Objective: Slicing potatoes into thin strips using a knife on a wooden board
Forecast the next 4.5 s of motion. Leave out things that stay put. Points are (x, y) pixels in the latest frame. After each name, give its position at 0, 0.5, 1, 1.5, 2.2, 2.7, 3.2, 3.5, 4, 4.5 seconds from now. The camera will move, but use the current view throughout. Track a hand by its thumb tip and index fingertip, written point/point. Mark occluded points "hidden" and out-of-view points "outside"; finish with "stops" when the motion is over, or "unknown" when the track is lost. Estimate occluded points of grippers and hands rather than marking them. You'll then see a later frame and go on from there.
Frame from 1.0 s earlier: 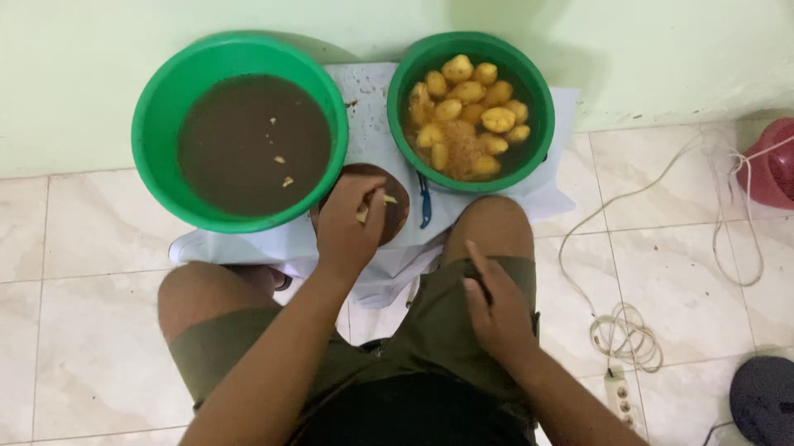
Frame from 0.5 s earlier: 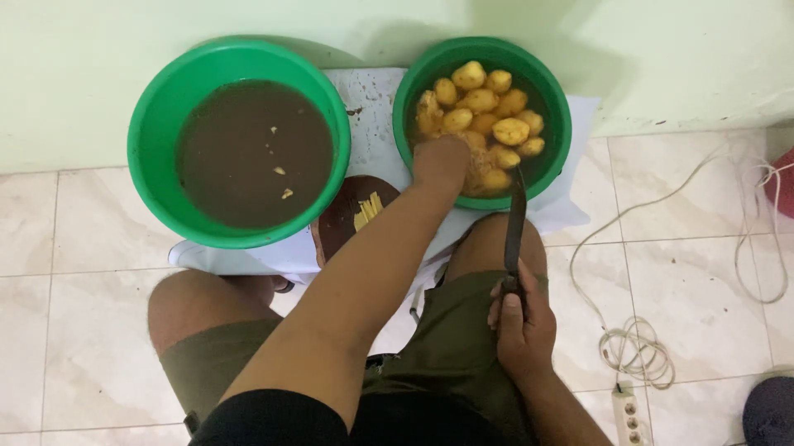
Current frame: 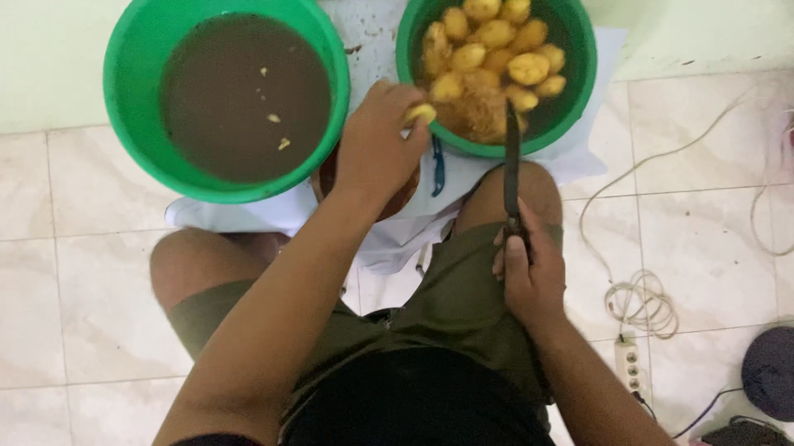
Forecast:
dark-handled kitchen knife: (512, 180) (381, 224) (382, 209) (359, 211) (360, 214) (359, 215) (358, 213) (357, 212) stops
peeled potato piece: (421, 114) (325, 195) (333, 195) (338, 196) (345, 195) stops
left hand: (420, 121)/(420, 100) (328, 206)/(316, 195) (344, 211)/(327, 182) (349, 210)/(329, 185) (350, 206)/(338, 188) (350, 205)/(337, 189) (349, 205)/(336, 193) stops
right hand: (514, 237)/(516, 198) (406, 255)/(394, 232) (409, 244)/(397, 225) (388, 259)/(371, 221) (393, 264)/(374, 227) (390, 265)/(373, 226) (389, 267)/(370, 229) (389, 265)/(370, 225) (386, 259)/(367, 219) (382, 250)/(363, 213)

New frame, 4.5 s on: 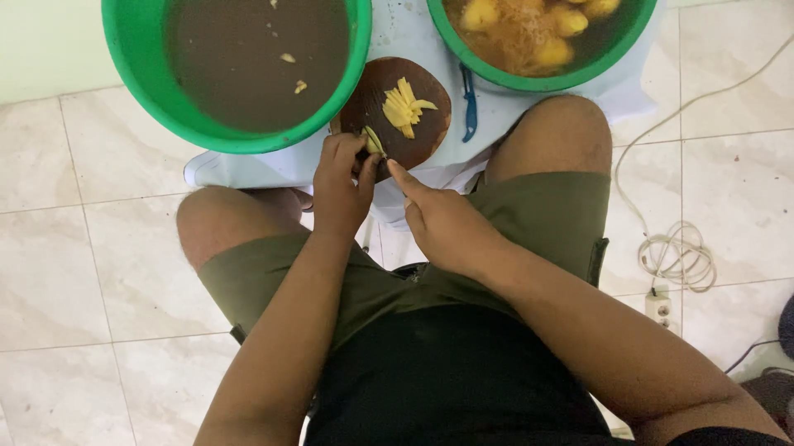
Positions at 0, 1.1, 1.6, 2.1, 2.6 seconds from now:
dark-handled kitchen knife: (385, 155) (391, 171) (388, 169) stops
right hand: (414, 201)/(391, 162) (428, 232)/(407, 189) (424, 226)/(403, 183) stops

